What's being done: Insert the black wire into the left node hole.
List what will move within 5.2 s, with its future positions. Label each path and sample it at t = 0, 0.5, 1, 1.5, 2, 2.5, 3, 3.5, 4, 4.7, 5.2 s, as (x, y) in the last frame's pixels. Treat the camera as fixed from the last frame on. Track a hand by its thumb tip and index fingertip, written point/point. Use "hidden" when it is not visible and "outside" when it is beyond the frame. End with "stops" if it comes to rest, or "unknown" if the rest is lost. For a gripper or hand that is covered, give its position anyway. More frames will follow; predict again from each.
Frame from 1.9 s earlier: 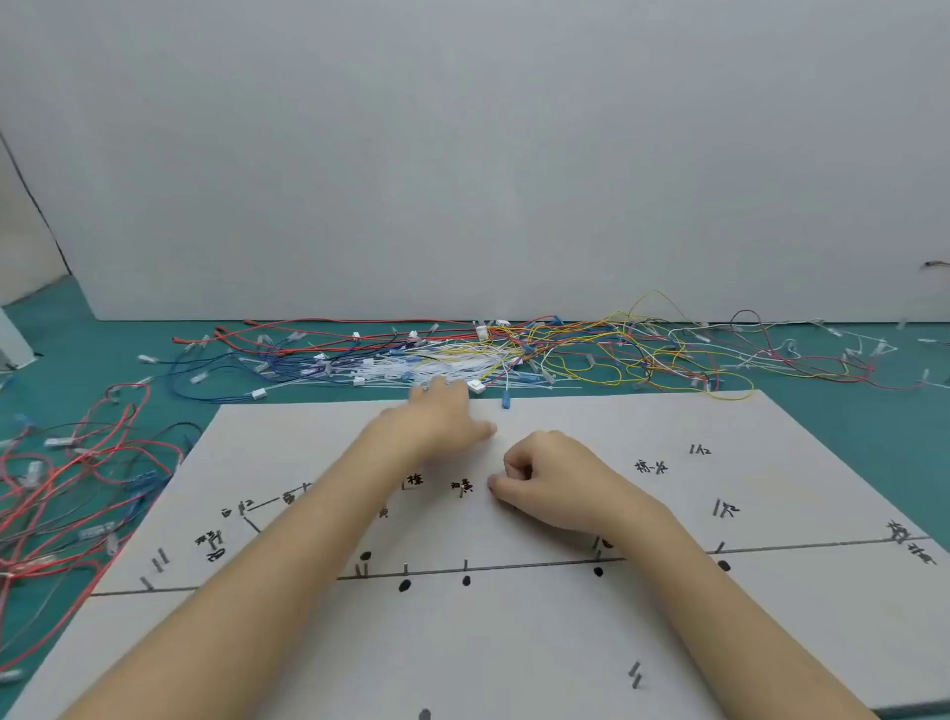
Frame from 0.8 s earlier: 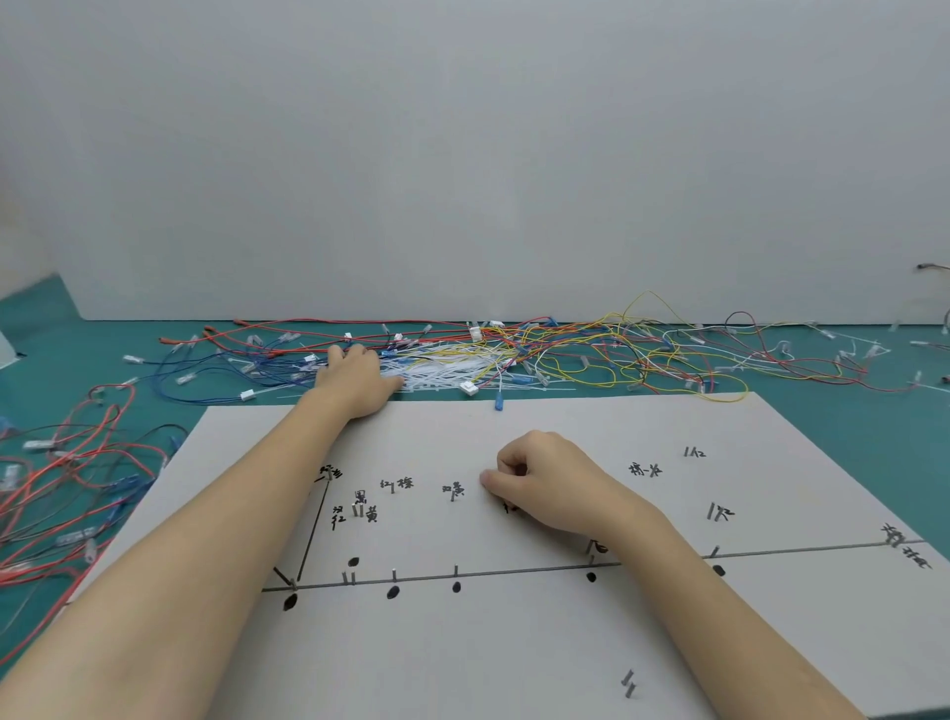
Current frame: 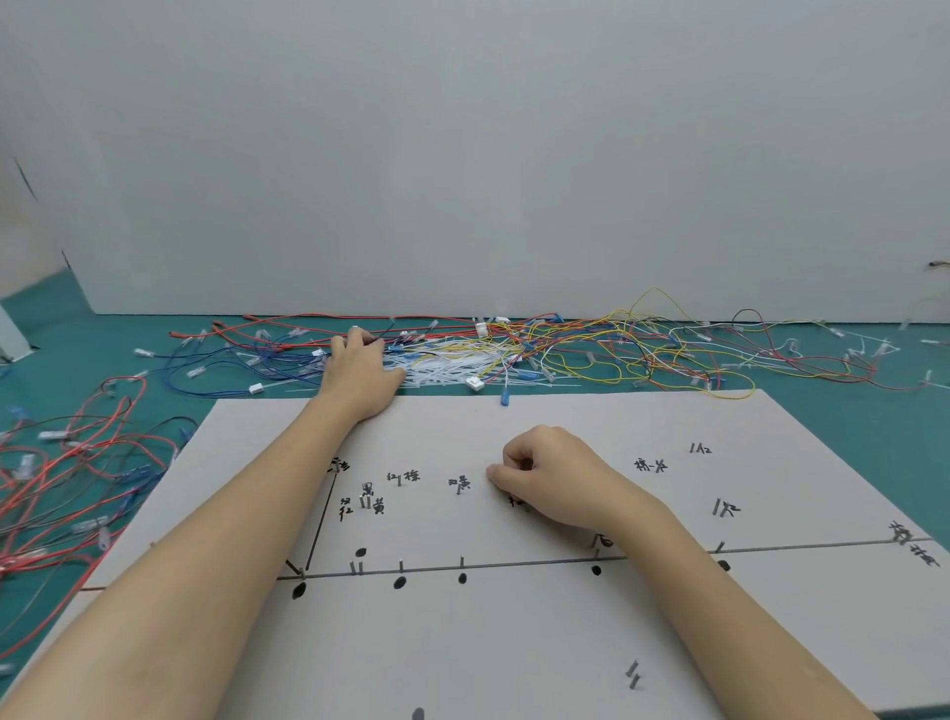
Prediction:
white marked layout board: (517, 563) (517, 563) (517, 563) (517, 563) (517, 563) (517, 563) (517, 563) (517, 563) (575, 534) (604, 514) (602, 515)
black wire with clear terminals: (383, 336) (379, 336) (366, 325) (342, 262) (372, 443) (284, 456) (286, 477) (289, 478) (355, 455) (381, 453) (414, 419)
left hand: (398, 364)/(381, 349) (375, 354)/(378, 342) (378, 325)/(377, 328) (367, 255)/(375, 267) (405, 416)/(396, 457) (312, 435)/(294, 465) (307, 455)/(278, 483) (309, 453)/(274, 482) (370, 436)/(348, 461) (394, 431)/(379, 458) (439, 384)/(431, 435)
right hand: (495, 464)/(530, 486) (495, 464)/(529, 487) (495, 463)/(532, 486) (497, 484)/(523, 492) (454, 427)/(445, 437) (498, 464)/(553, 475) (519, 495)/(555, 506) (523, 496)/(558, 510) (578, 474)/(606, 494) (596, 463)/(620, 485) (531, 368)/(518, 398)

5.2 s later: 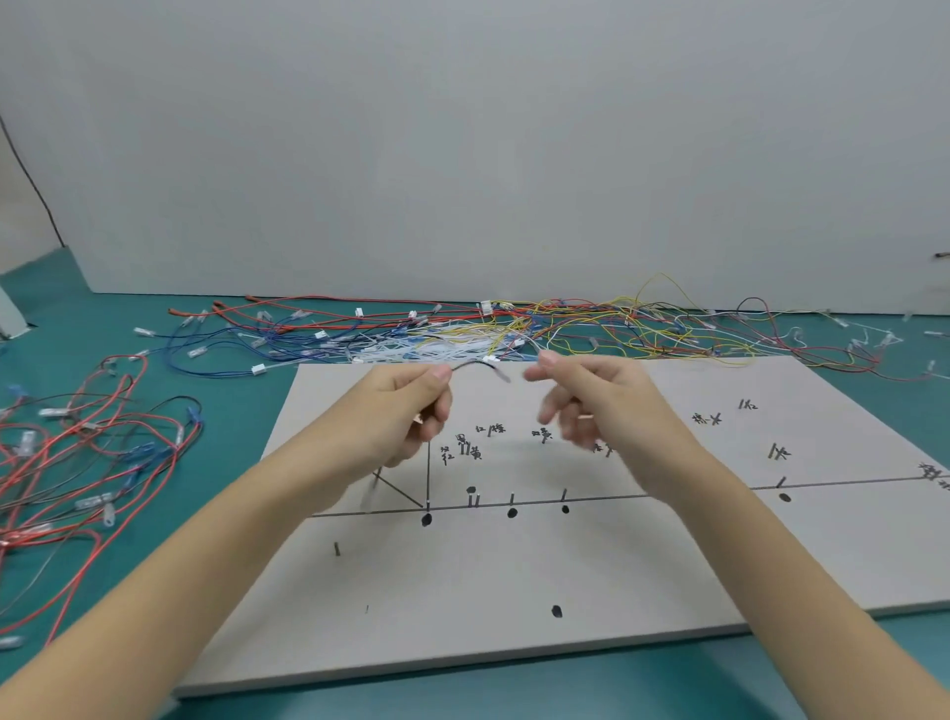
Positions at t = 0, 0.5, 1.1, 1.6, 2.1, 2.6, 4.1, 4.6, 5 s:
black wire with clear terminals: (423, 399) (421, 428) (482, 494) (498, 515) (486, 521) (481, 524) (487, 529) (482, 520) (465, 491)
left hand: (448, 364)/(441, 415) (444, 410)/(467, 431) (472, 503)/(480, 509) (490, 537)/(499, 537) (476, 540)/(481, 546) (463, 540)/(471, 551) (479, 544)/(481, 559) (476, 519)/(476, 529) (468, 485)/(467, 498)
right hand: (541, 350)/(527, 381) (519, 394)/(511, 389) (544, 396)/(549, 383) (473, 412)/(474, 404) (463, 430)/(463, 422) (472, 422)/(459, 424) (459, 434)/(457, 434) (453, 439)/(456, 437) (453, 441)/(456, 437)

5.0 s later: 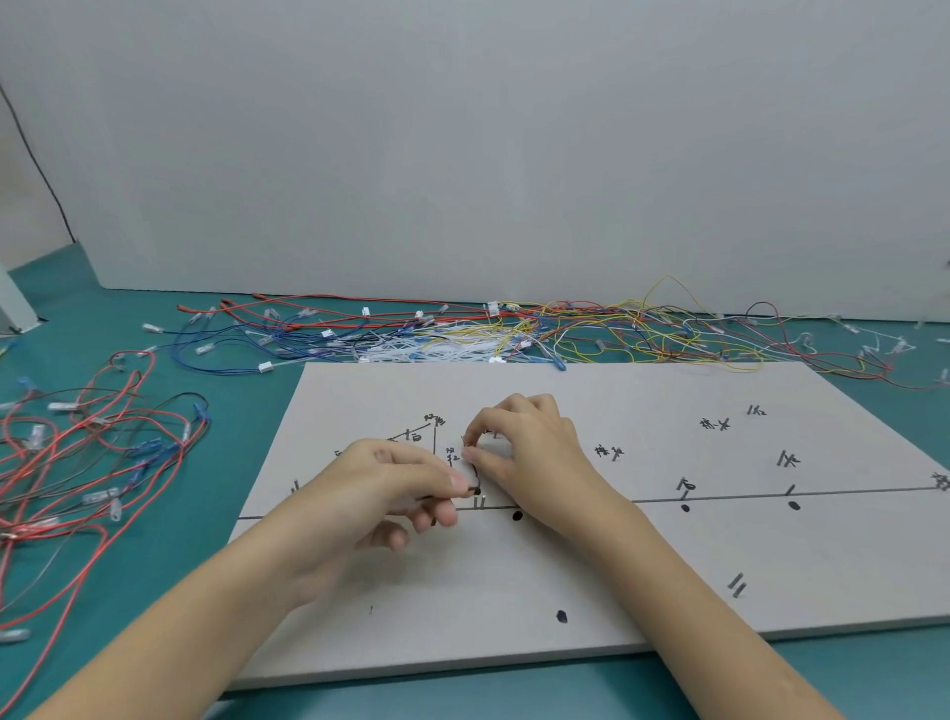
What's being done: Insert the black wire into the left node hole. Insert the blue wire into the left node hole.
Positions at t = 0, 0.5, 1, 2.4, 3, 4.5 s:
black wire with clear terminals: (471, 493) (477, 516) (492, 529) (482, 542) stops
blue double wire with white connector: (180, 362) (180, 362) (180, 362) (178, 362) (223, 307) (411, 433)
left hand: (474, 487)/(473, 500) (477, 510)/(476, 524) (486, 532)/(482, 546) (257, 379)/(259, 367) (228, 258)/(241, 243) (450, 405)/(460, 410)
right hand: (459, 442)/(461, 438) (459, 444)/(461, 439) (459, 444)/(461, 439) (462, 441)/(460, 443) (462, 442)/(460, 443) (483, 402)/(479, 384)

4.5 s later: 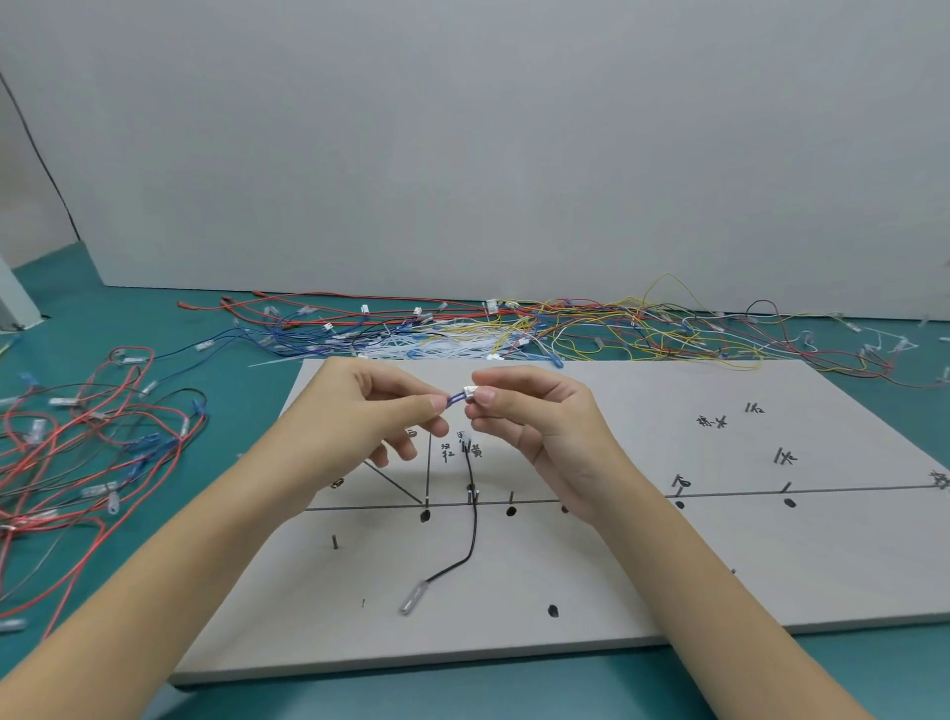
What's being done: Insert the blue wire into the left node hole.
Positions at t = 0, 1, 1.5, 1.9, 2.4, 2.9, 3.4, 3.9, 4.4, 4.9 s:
blue double wire with white connector: (398, 425) (423, 484) (416, 492) (419, 494) (422, 488) (429, 505) stops
left hand: (443, 400)/(454, 404) (417, 478)/(418, 498) (411, 490)/(413, 506) (415, 490)/(416, 510) (417, 484)/(419, 503) (418, 502)/(428, 510) (329, 460)/(329, 459) (339, 465)/(336, 467) (323, 467)/(339, 471) (378, 461)/(356, 458)
right hand: (476, 397)/(472, 379) (472, 401)/(470, 395) (427, 402)/(423, 394) (431, 403)/(426, 394) (425, 398)/(432, 406) (428, 395)/(430, 408) (427, 395)/(433, 411) (424, 398)/(432, 413) (426, 405)/(422, 411) (455, 381)/(447, 372)

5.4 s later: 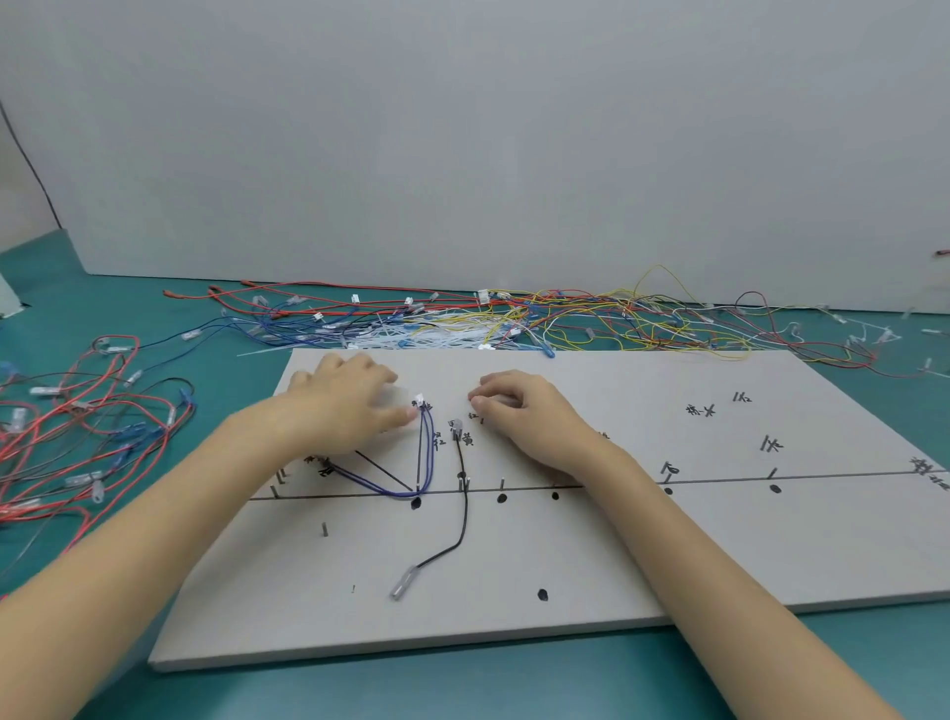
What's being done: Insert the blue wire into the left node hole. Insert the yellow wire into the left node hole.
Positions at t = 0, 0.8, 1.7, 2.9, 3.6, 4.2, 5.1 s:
yellow and white wire pair: hidden (464, 315) (448, 295) (315, 161) (401, 176) (458, 270) (375, 398)
left hand: (416, 401)/(398, 374) (455, 324)/(451, 324) (438, 304)/(431, 256) (332, 232)/(306, 130) (434, 276)/(392, 158) (484, 347)/(471, 240) (408, 390)/(411, 434)
right hand: (476, 399)/(467, 407) (478, 399)/(466, 401) (479, 398)/(465, 400) (485, 396)/(474, 382) (534, 332)/(510, 340) (554, 291)/(528, 290) (487, 357)/(469, 364)

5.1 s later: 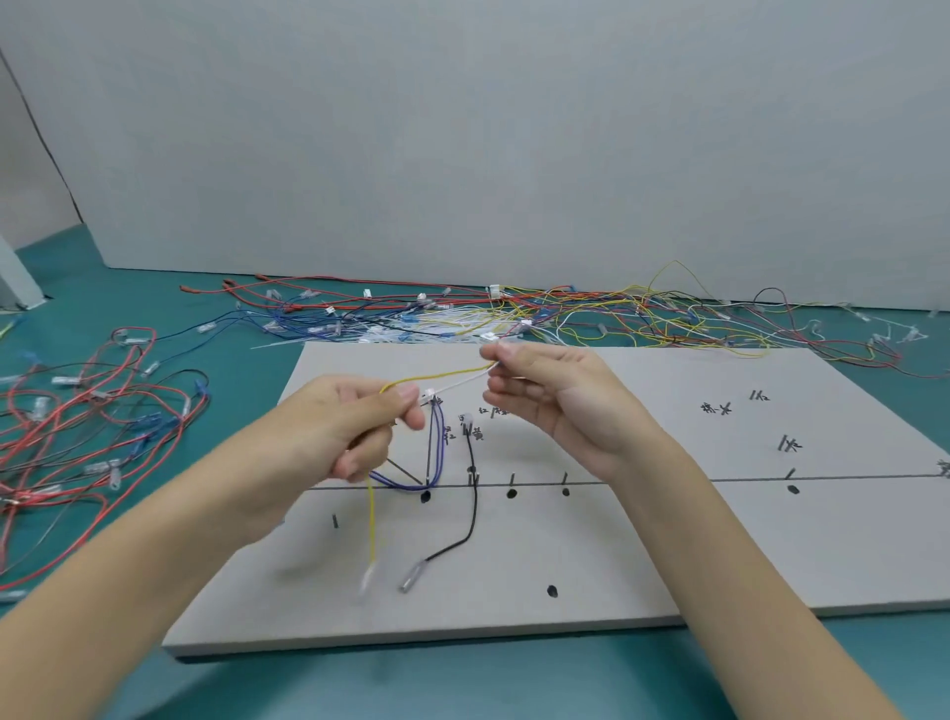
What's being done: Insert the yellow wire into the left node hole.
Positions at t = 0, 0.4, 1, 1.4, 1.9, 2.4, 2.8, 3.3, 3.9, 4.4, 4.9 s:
yellow and white wire pair: (386, 390) (367, 432) (372, 483) (379, 496) (416, 502) (397, 490) (383, 489) (394, 481) (426, 486) (431, 492) (436, 496)
left hand: (419, 383)/(421, 427) (390, 432)/(387, 482) (413, 482)/(394, 519) (413, 496)/(405, 537) (445, 495)/(443, 540) (412, 504)/(401, 543) (413, 492)/(385, 544) (422, 482)/(383, 516) (354, 435)/(348, 449) (334, 433)/(353, 422) (321, 427)/(330, 424)
right hand: (499, 351)/(480, 358) (453, 358)/(454, 354) (405, 385)/(402, 382) (393, 395)/(396, 393) (408, 386)/(398, 400) (388, 377)/(376, 396) (382, 430)/(398, 428) (403, 449)/(393, 428) (402, 450)/(399, 439) (400, 469)/(397, 433) (411, 461)/(397, 429)

